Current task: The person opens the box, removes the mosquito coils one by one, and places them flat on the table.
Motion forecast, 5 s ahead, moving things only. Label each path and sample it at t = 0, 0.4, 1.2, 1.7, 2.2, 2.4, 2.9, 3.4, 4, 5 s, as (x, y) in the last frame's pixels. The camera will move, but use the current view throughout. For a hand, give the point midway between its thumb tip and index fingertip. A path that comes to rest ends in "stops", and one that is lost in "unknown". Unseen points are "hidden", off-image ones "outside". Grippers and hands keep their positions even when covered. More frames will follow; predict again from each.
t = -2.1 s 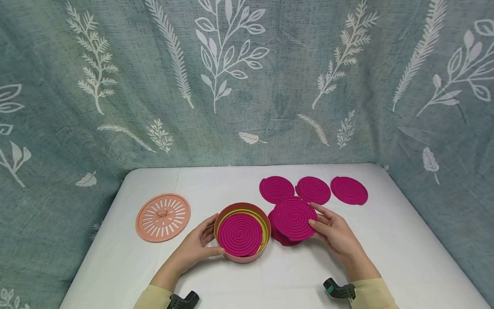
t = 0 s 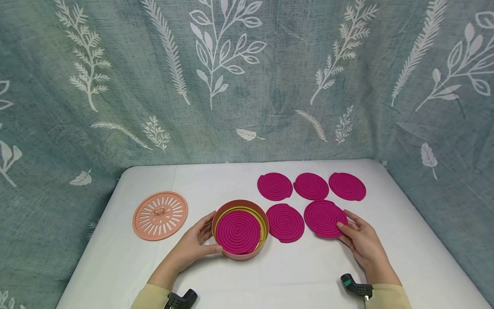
right hand: (344, 213) (345, 212) (359, 216) (361, 214) (357, 207) (354, 204) (334, 192) (309, 186) (285, 188) (251, 202)

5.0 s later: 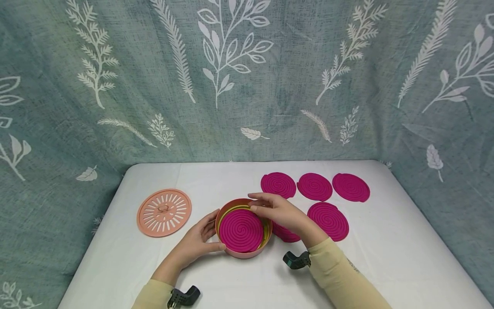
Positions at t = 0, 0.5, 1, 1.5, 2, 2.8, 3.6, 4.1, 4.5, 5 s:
right hand: (255, 201) (247, 203) (246, 202) (247, 200) (249, 197) (252, 197) (251, 204) (251, 209) (252, 211) (254, 207)

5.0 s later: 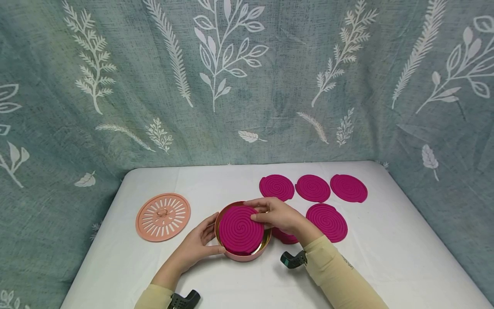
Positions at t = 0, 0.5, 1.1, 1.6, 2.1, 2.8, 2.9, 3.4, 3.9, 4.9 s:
magenta spiral mosquito coil: (242, 228) (248, 220) (267, 212) (286, 209) (305, 209) (323, 214) (326, 214) (339, 214) (348, 215) (367, 218)
right hand: (253, 209) (262, 203) (282, 196) (303, 195) (323, 197) (342, 204) (345, 205) (356, 206) (365, 209) (385, 212)

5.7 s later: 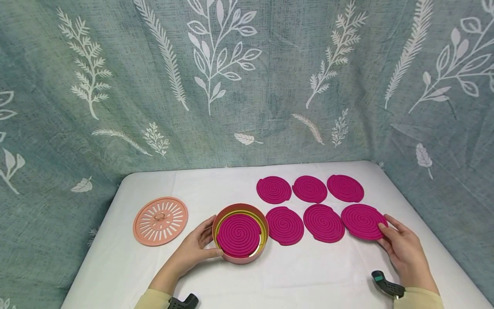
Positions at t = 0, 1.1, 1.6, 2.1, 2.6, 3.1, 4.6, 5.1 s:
right hand: (382, 216) (386, 217) (394, 219) (397, 221) (397, 218) (395, 217) (380, 205) (359, 198)

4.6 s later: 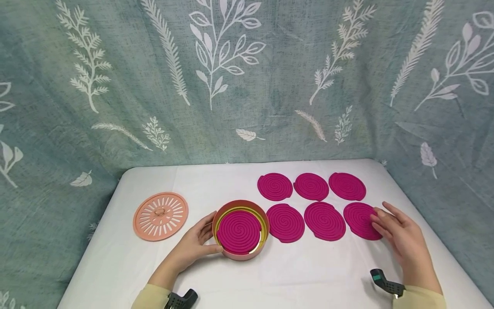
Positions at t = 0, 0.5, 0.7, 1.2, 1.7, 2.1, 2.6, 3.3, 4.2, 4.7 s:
right hand: (382, 204) (362, 196) (349, 192) (305, 192) (276, 194) (257, 200) (243, 209) (239, 211) (243, 204) (245, 200)

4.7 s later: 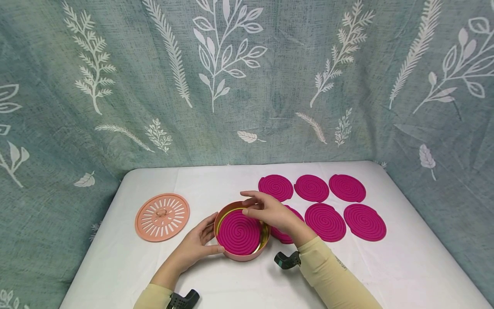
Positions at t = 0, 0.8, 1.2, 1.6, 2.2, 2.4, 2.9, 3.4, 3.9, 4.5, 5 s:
magenta spiral mosquito coil: (239, 232) (240, 231) (240, 231) (243, 232) (245, 226) (247, 221) (253, 215) (267, 218) (282, 225) (296, 246) (297, 261)
right hand: (247, 201) (251, 203) (251, 209) (255, 212) (262, 209) (264, 206) (272, 200) (287, 205) (302, 212) (315, 230) (314, 242)

